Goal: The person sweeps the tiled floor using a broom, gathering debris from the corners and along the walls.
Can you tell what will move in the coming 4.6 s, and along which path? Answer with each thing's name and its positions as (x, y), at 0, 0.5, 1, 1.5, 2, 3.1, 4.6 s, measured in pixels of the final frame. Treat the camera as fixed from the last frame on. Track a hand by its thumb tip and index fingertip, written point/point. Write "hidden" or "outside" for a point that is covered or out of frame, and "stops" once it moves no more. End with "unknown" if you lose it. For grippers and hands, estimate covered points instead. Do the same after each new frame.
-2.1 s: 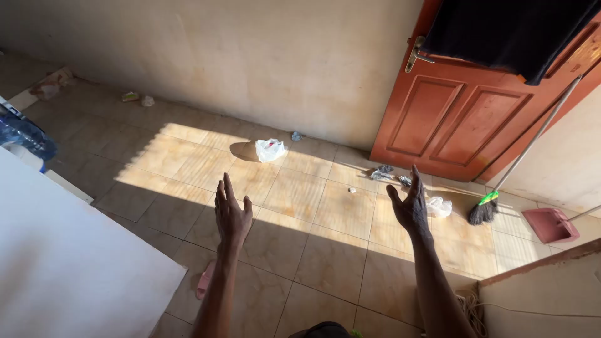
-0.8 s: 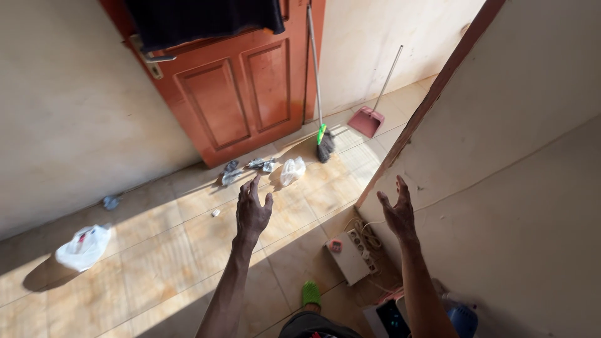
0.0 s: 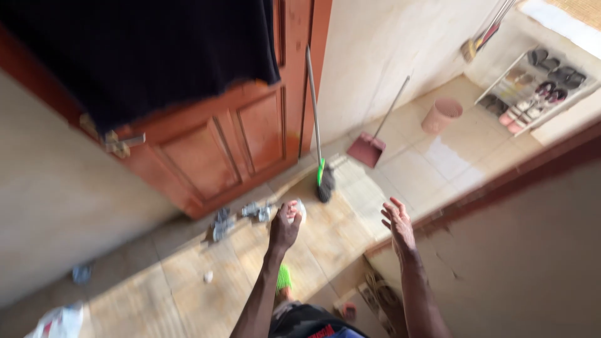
green broom with black bristles: (321, 172) (321, 172) (321, 172) (329, 167) (328, 170) (348, 233) (306, 286)
small translucent plastic bag: (298, 210) (298, 210) (298, 210) (298, 210) (298, 210) (298, 210) (303, 241)
left hand: (300, 213)/(295, 203) (294, 136)/(291, 129) (310, 102)/(301, 96) (312, 104)/(301, 97) (315, 155)/(307, 144) (376, 252)/(384, 238) outside/(305, 332)
right hand: (391, 205)/(390, 198) (362, 139)/(360, 137) (326, 89)/(322, 92) (315, 90)/(310, 97) (348, 114)/(338, 123) (391, 256)/(390, 248) outside

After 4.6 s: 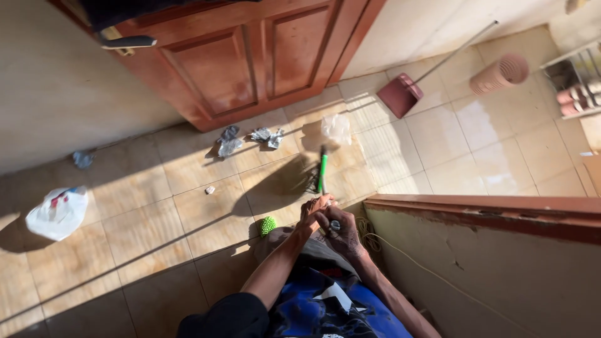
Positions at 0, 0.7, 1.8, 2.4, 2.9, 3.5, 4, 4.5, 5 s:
green broom with black bristles: (322, 172) (347, 164) (351, 178) (378, 170) (334, 204) (279, 223) (293, 194) (258, 216) (262, 214)
small translucent plastic bag: (336, 131) (370, 101) stops
left hand: (335, 205)/(332, 200) (325, 227)/(319, 219) (349, 224)/(345, 214) (347, 228)/(344, 219) (355, 241)/(351, 234) (328, 244)/(319, 244) (320, 238)/(311, 225) (296, 234)/(292, 226) (302, 239)/(292, 238)
right hand: (316, 214)/(325, 222) (355, 205)/(361, 218) (359, 223)/(356, 235) (337, 244)/(340, 249) (354, 263)/(360, 271) (342, 254)/(338, 261) (309, 264)/(318, 276) (307, 260)/(303, 249) (293, 251)/(296, 264)

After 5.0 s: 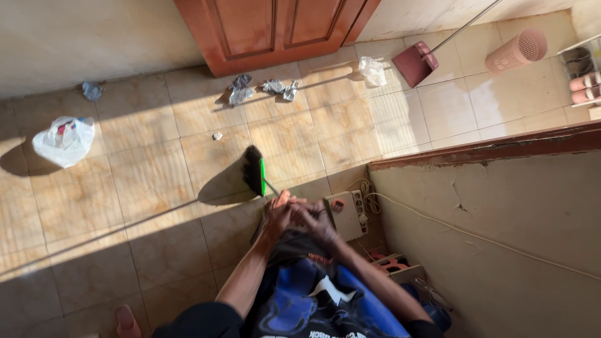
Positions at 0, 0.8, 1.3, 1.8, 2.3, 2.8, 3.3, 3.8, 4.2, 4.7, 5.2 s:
green broom with black bristles: (261, 176) (314, 148) (308, 157) (202, 152) (202, 151) (203, 150) (209, 148) (205, 143) (172, 156) (219, 125) (279, 117)
large crumpled gray paper: (239, 90) (239, 90) (239, 90) (239, 90) (239, 90) (239, 90) (239, 90) (239, 90) (239, 90) (231, 96) (258, 92)
tiny white paper wad: (217, 136) (217, 136) (217, 136) (217, 136) (217, 136) (217, 136) (217, 136) (217, 136) (217, 136) (217, 136) (292, 107)
left hand: (300, 201)/(289, 201) (334, 194)/(330, 187) (317, 197)/(313, 195) (255, 191)/(248, 186) (252, 190)/(250, 186) (250, 189)/(246, 183) (247, 195)/(247, 186) (254, 182)/(247, 175) (246, 180)/(240, 176) (258, 173)/(256, 170) (283, 161)/(280, 151)
right hand: (293, 209)/(295, 222) (330, 212)/(334, 225) (285, 212)/(293, 222) (229, 217)/(236, 224) (227, 202)/(236, 212) (228, 204)/(243, 215) (212, 221)/(228, 225) (219, 212)/(231, 215) (218, 195)/(229, 198) (226, 194)/(243, 204) (241, 171)/(250, 180)

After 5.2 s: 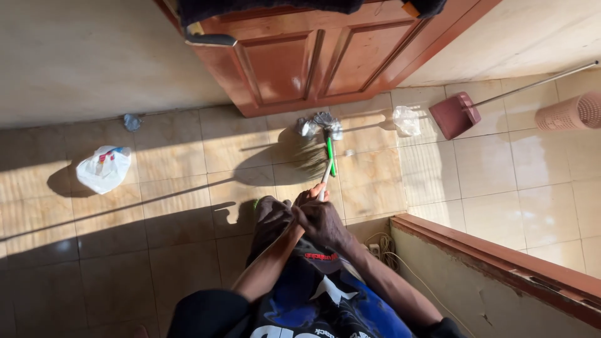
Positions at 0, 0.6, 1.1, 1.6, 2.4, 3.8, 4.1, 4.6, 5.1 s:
green broom with black bristles: (331, 156) (307, 131) (315, 91) (396, 84) (446, 70) (369, 131) (342, 140) (262, 195) (212, 211)
large crumpled gray paper: (308, 126) (435, 144) stops
small crumpled gray paper: (323, 119) (418, 107) (418, 107) (418, 107) (418, 107) (418, 107) (418, 107) (418, 107) hidden
small crumpled gray paper: (335, 130) (375, 118) (421, 84) stops
left hand: (326, 195)/(324, 185) (319, 174)/(317, 171) (325, 147)/(323, 137) (352, 146)/(352, 140) (415, 131)/(413, 118) (379, 166)/(368, 156) (362, 172)/(353, 164) (312, 183)/(295, 182) (262, 186)/(250, 193)
right hand: (295, 210)/(301, 218) (308, 180)/(310, 189) (327, 136)/(330, 156) (358, 124)/(358, 143) (450, 118)/(448, 133) (371, 181)/(371, 184) (342, 207)/(347, 210) (303, 215)/(315, 215) (252, 233)/(264, 225)

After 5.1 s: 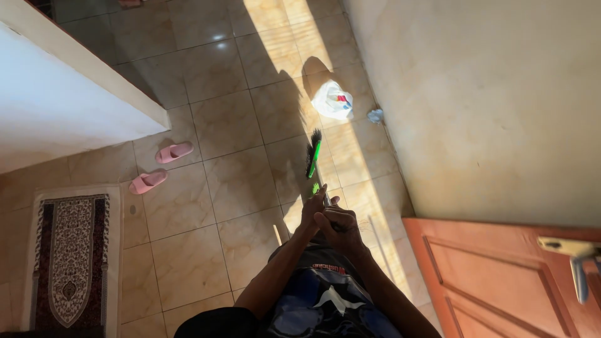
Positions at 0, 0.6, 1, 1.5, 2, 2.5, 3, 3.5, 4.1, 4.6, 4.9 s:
green broom with black bristles: (315, 158) (298, 93) (308, 91) (263, 16) (297, 27) outside outside outside outside outside outside
white plastic bag with colored wrappers: (332, 100) (332, 100) (333, 89) (329, 69) stops
left hand: (337, 199)/(324, 184) (321, 147)/(312, 137) (321, 134)/(316, 124) (283, 82)/(280, 71) (292, 88)/(294, 81) (267, 53)/(263, 50) outside outside outside outside outside
right hand: (316, 215)/(326, 225) (298, 144)/(308, 154) (295, 111)/(296, 123) (262, 55)/(261, 63) (256, 36)/(258, 52) (248, 8)/(246, 18) outside outside outside outside outside

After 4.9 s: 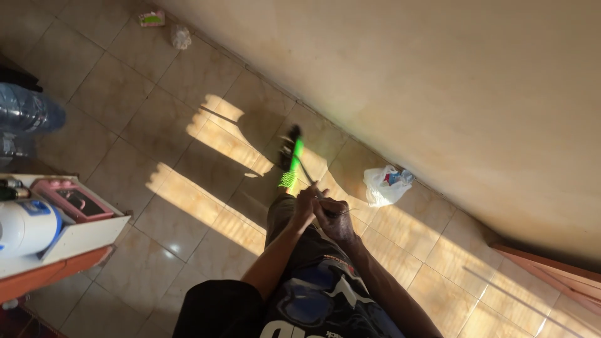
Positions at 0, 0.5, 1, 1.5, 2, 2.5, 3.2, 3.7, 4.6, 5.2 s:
green broom with black bristles: (296, 153) (277, 109) (304, 116) (274, 85) (318, 89) (380, 143) (340, 118) (330, 108) (284, 90) (281, 87)
white plastic bag with colored wrappers: (386, 186) (386, 186) (386, 186) (386, 186) (386, 186) (385, 162) (440, 221) stops
crumpled blue paper ball: (407, 176) (407, 176) (407, 176) (407, 176) (407, 176) (405, 150) (460, 166) stops
left hand: (323, 192)/(318, 180) (300, 156)/(298, 152) (302, 161)/(303, 154) (293, 141)/(294, 133) (314, 150)/(315, 140) (351, 193)/(353, 182) (333, 176)/(332, 164) (308, 156)/(312, 148) (292, 141)/(294, 136) (284, 141)/(291, 132)
right hand: (314, 202)/(320, 211) (289, 161)/(288, 167) (281, 145)/(281, 158) (289, 126)/(290, 134) (312, 128)/(307, 144) (332, 175)/(330, 185) (328, 171)/(323, 182) (293, 142)/(290, 150) (286, 136)/(286, 148) (286, 134)/(285, 146)

